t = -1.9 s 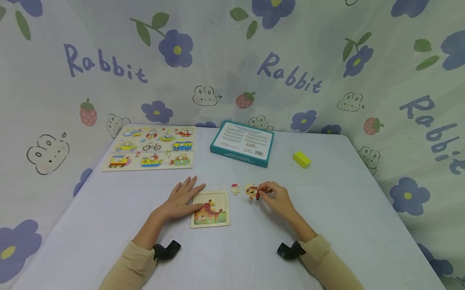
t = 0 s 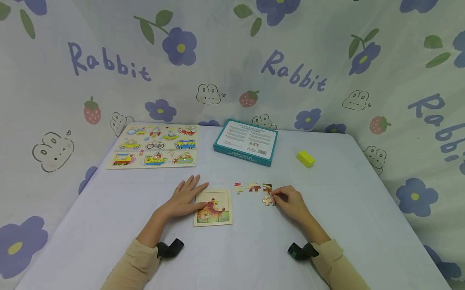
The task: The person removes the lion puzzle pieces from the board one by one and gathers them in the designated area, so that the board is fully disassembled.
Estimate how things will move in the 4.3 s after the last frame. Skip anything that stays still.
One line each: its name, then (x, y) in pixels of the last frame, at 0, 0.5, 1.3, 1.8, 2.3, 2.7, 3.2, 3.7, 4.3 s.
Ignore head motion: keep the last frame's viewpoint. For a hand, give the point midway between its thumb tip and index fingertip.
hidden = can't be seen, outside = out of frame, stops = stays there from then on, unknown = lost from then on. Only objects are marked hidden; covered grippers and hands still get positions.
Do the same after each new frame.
right hand: (269, 198) (270, 197) (270, 197) (268, 199) (261, 200) (255, 203) (239, 206) (224, 205) (211, 210)

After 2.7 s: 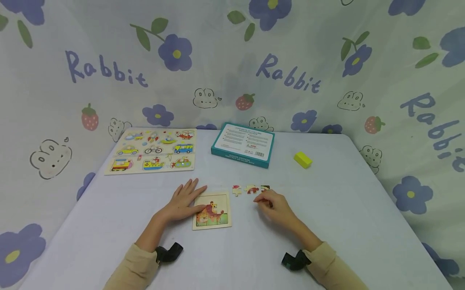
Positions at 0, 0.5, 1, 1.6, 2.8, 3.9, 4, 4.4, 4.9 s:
right hand: (253, 204) (237, 208) (222, 208) (209, 213) stops

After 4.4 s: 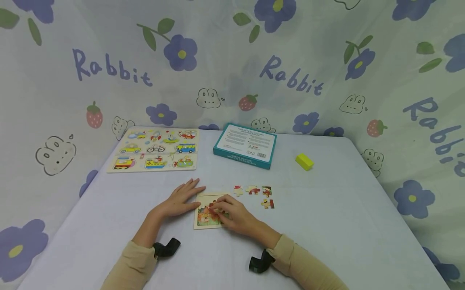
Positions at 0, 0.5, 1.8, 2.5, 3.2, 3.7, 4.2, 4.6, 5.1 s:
lion puzzle piece with red mane: (213, 208) (215, 207) (216, 208) (218, 203) (236, 200) (247, 201) (252, 203) stops
right hand: (209, 215) (209, 214) (210, 213) (214, 207) (233, 202) (245, 204) (250, 206) stops

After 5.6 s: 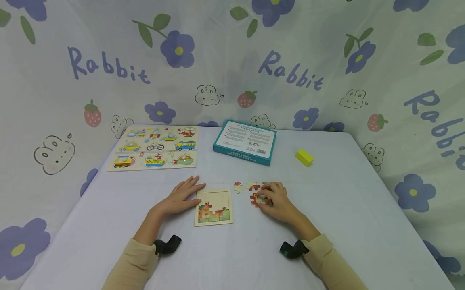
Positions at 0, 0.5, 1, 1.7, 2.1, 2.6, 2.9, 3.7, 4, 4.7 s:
right hand: (253, 203) (253, 202) (253, 203) (241, 211) (225, 216) (212, 216) (206, 213) (204, 210) stops

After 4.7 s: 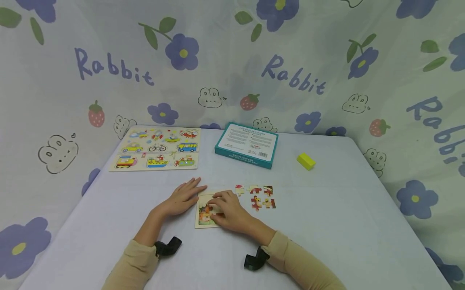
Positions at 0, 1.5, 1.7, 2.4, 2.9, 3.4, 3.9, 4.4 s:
lion puzzle piece with green and orange patches: (204, 209) (206, 211) (206, 210) (210, 207) (217, 207) (228, 204) (238, 200) (242, 200)
right hand: (203, 213) (206, 212) (207, 212) (209, 208) (216, 205) (227, 202) (235, 198) (239, 198)

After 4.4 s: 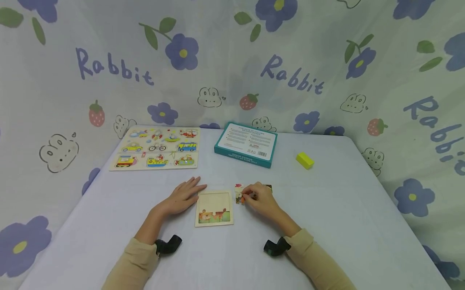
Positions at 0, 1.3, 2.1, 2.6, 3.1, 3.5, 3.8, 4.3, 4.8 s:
right hand: (238, 197) (239, 199) (239, 200) (235, 204) (226, 214) (224, 217) stops

